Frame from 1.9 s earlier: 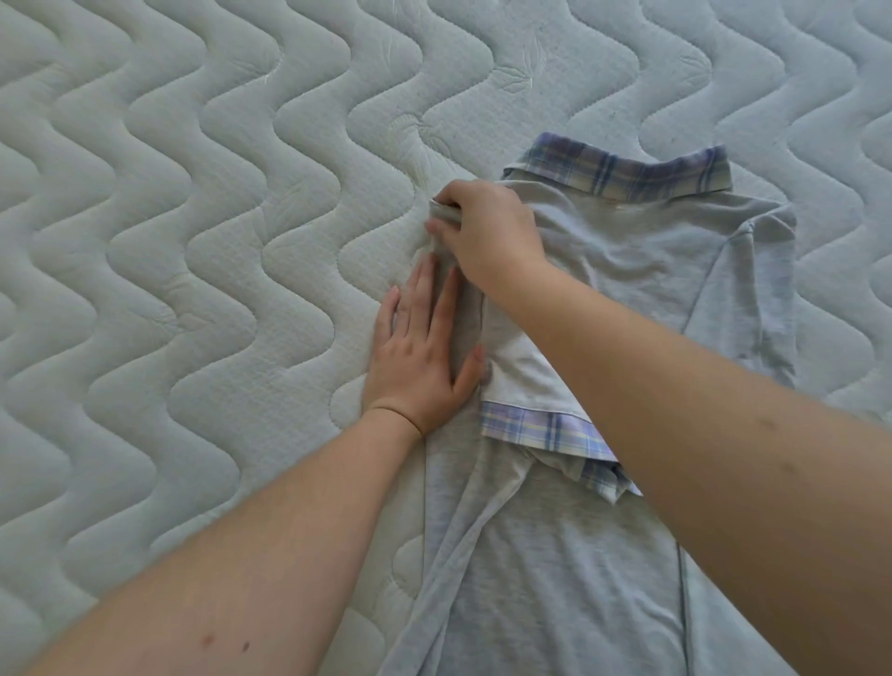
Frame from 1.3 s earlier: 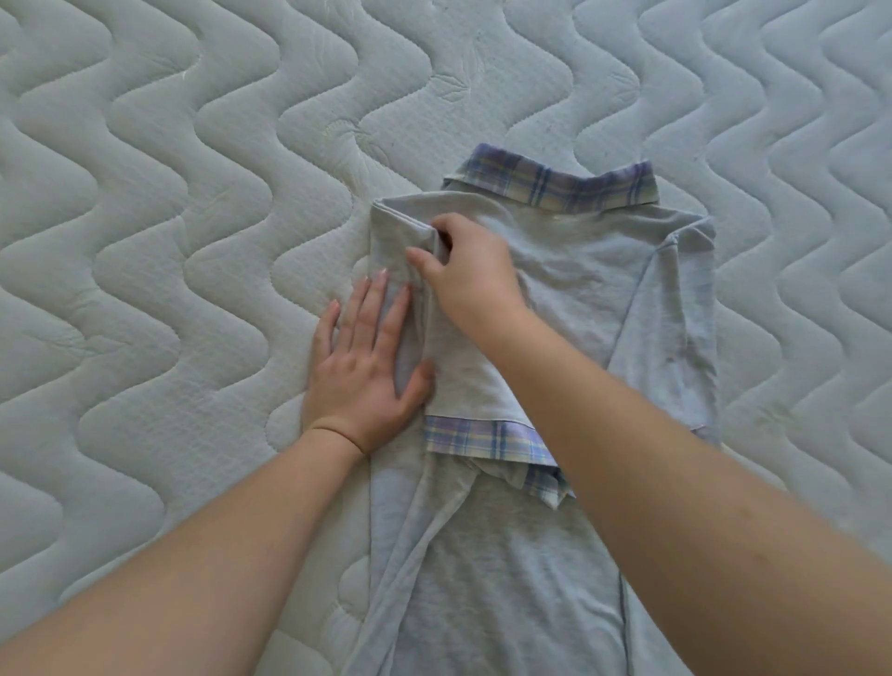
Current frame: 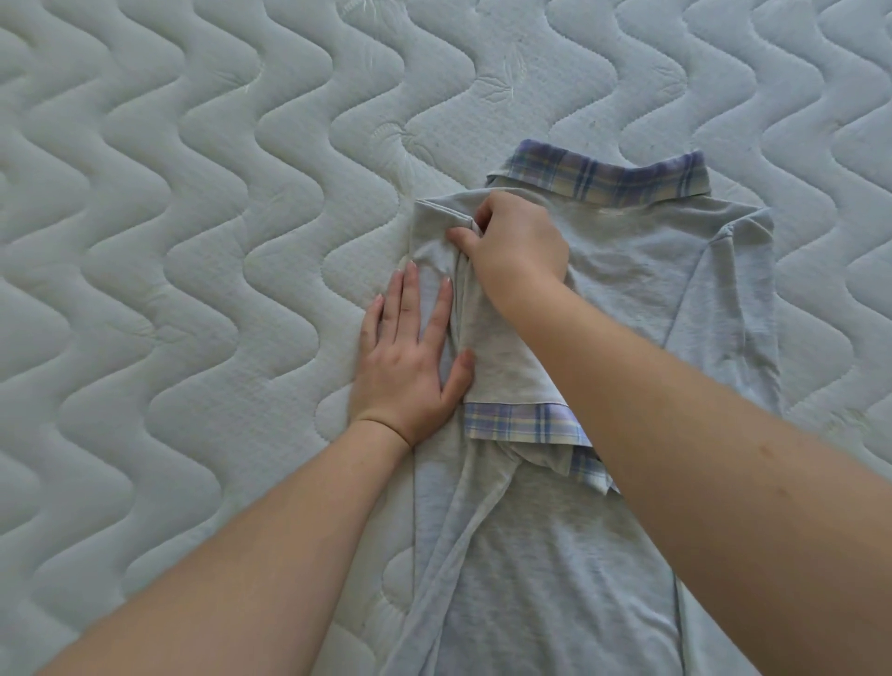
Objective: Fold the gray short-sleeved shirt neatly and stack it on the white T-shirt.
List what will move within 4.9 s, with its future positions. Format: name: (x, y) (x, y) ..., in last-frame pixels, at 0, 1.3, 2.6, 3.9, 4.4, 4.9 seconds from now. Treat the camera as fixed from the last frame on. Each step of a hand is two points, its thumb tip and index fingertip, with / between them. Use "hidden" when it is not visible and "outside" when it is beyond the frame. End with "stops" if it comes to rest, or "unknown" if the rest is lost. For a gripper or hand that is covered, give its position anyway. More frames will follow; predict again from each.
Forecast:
gray short-sleeved shirt with plaid collar: (596, 467) (606, 557) (613, 544) (623, 606) (611, 566) (610, 539)
left hand: (463, 344)/(438, 282) outside outside outside outside (429, 671)/(399, 643)
right hand: (452, 222)/(477, 223) (452, 652)/(450, 658) outside outside outside (489, 636)/(509, 608)

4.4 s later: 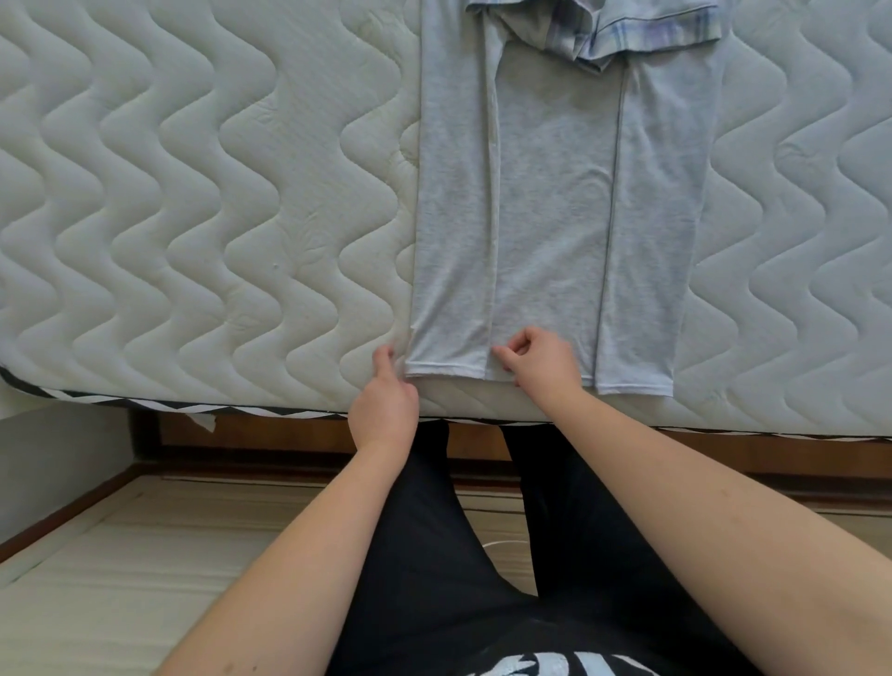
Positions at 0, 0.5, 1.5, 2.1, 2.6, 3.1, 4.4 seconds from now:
gray short-sleeved shirt with plaid collar: (564, 98) (567, 83) (564, 81) (566, 70) (568, 86) (568, 92) (570, 82)
left hand: (395, 378)/(387, 351) (433, 196)/(413, 198) (407, 69)/(411, 85) outside outside outside (511, 281)/(482, 238)
right hand: (495, 342)/(507, 353) (474, 164)/(491, 165) (498, 79)/(507, 93) (497, 31)/(524, 59) outside outside (578, 293)/(603, 252)

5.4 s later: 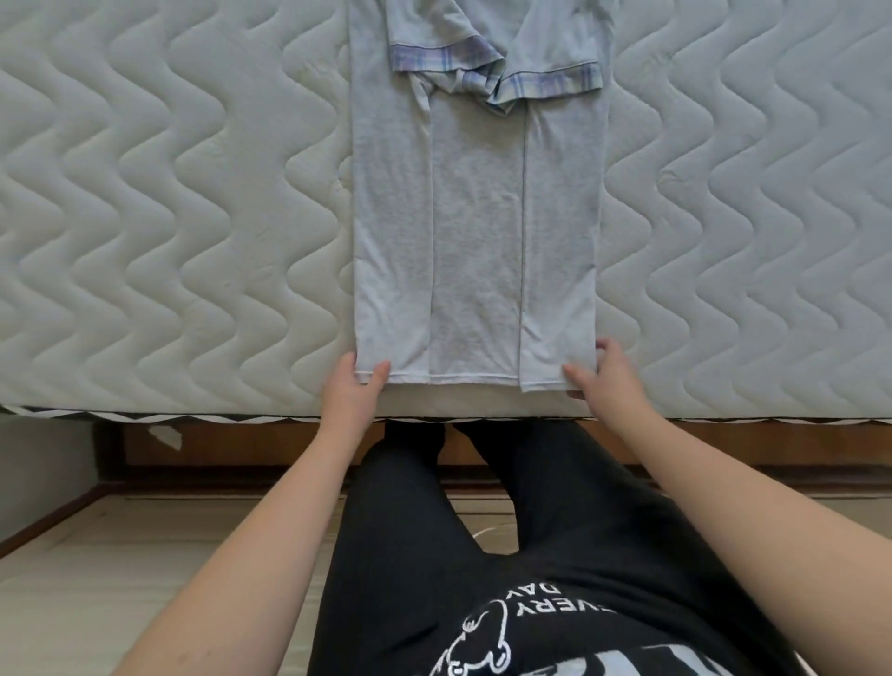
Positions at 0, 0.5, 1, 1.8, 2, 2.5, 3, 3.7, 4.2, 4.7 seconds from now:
gray short-sleeved shirt with plaid collar: (481, 125) (478, 130) (470, 163) (491, 289) (492, 252) (468, 219) (470, 226) stops
left hand: (388, 360)/(375, 356) (362, 384)/(368, 338) (328, 351)/(321, 336) (302, 347)/(331, 337) (296, 291)/(352, 286) (344, 129)/(383, 126) (374, 102)/(387, 101) (423, 97)/(419, 92) (423, 90)/(411, 74) (427, 78)/(405, 73)
right hand: (565, 362)/(586, 340) (603, 399)/(586, 362) (690, 367)/(710, 349) (730, 379)/(689, 368) (707, 310)/(657, 302) (628, 140)/(580, 143) (560, 106)/(564, 106) (548, 101)/(546, 94) (543, 96)/(559, 73) (532, 110)/(555, 99)

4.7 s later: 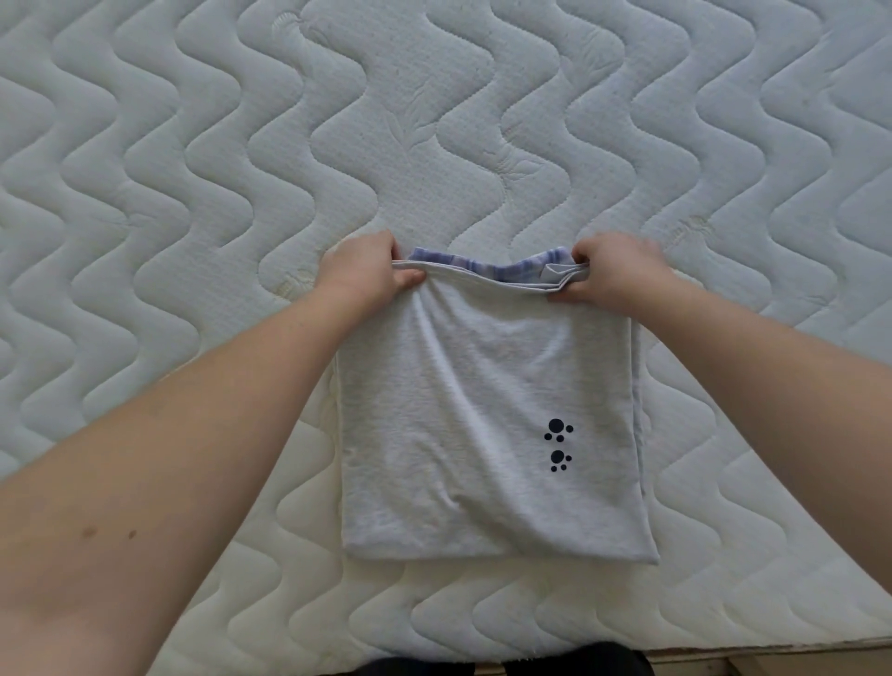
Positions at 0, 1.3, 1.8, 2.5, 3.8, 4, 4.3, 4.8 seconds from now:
gray short-sleeved shirt with plaid collar: (492, 411) (490, 147) (486, 262) (485, 249) stops
left hand: (422, 269)/(396, 266) (296, 265)/(313, 230) (417, 410)/(408, 344) (463, 336)/(471, 302) (470, 324)/(457, 331) (472, 320)/(455, 326) (458, 312)/(438, 323) (410, 377)/(382, 390)
right hand: (547, 288)/(573, 273) (715, 229)/(668, 185) (594, 414)/(581, 354) (545, 276)/(544, 276) (520, 338)/(530, 343) (530, 315)/(531, 325) (522, 309)/(545, 292) (577, 365)/(578, 400)

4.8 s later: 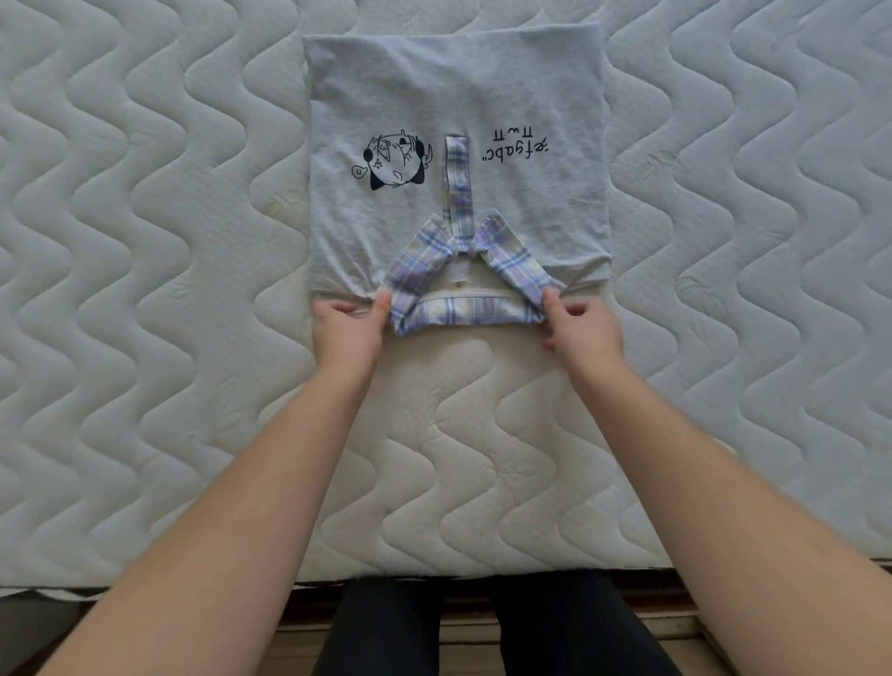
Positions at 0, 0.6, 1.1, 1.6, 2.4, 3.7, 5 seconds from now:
gray short-sleeved shirt with plaid collar: (459, 170) (458, 176) (458, 176) (472, 224) (618, 304) (638, 323) (884, 503)
left hand: (389, 293)/(362, 309) (378, 312)/(367, 329) (348, 274)/(338, 272) (413, 347)/(399, 344) (685, 435)/(673, 441) (759, 298)/(749, 265) (802, 336)/(698, 371)
right hand: (546, 286)/(546, 319) (537, 299)/(557, 321) (565, 258)/(591, 266) (587, 282)/(598, 284) (780, 307)/(785, 304) (669, 434)/(671, 437) outside

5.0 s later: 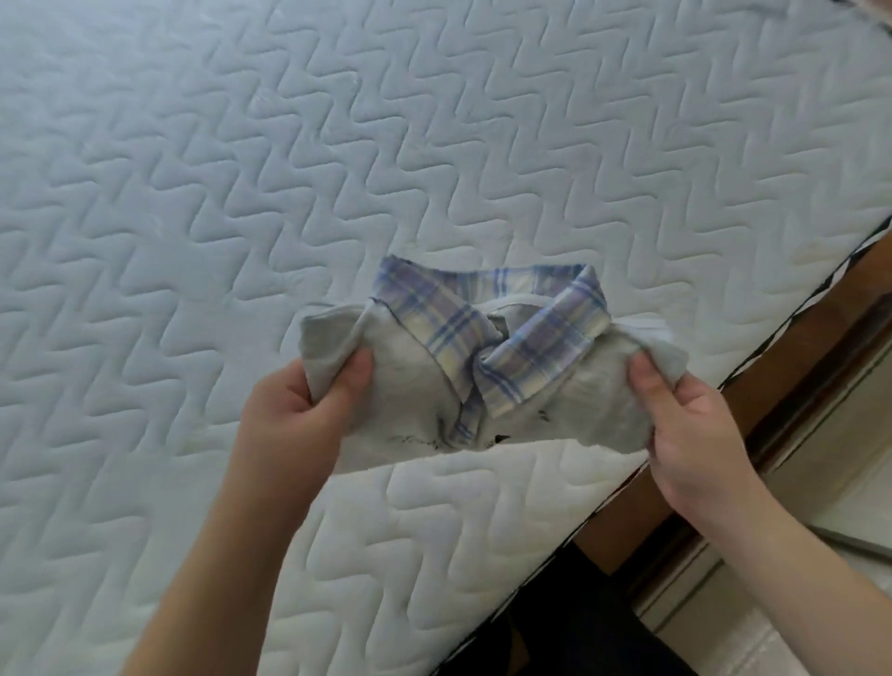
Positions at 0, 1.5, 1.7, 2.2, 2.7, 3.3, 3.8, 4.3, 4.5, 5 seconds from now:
gray short-sleeved shirt with plaid collar: (481, 383) hidden hidden hidden outside outside outside outside outside outside

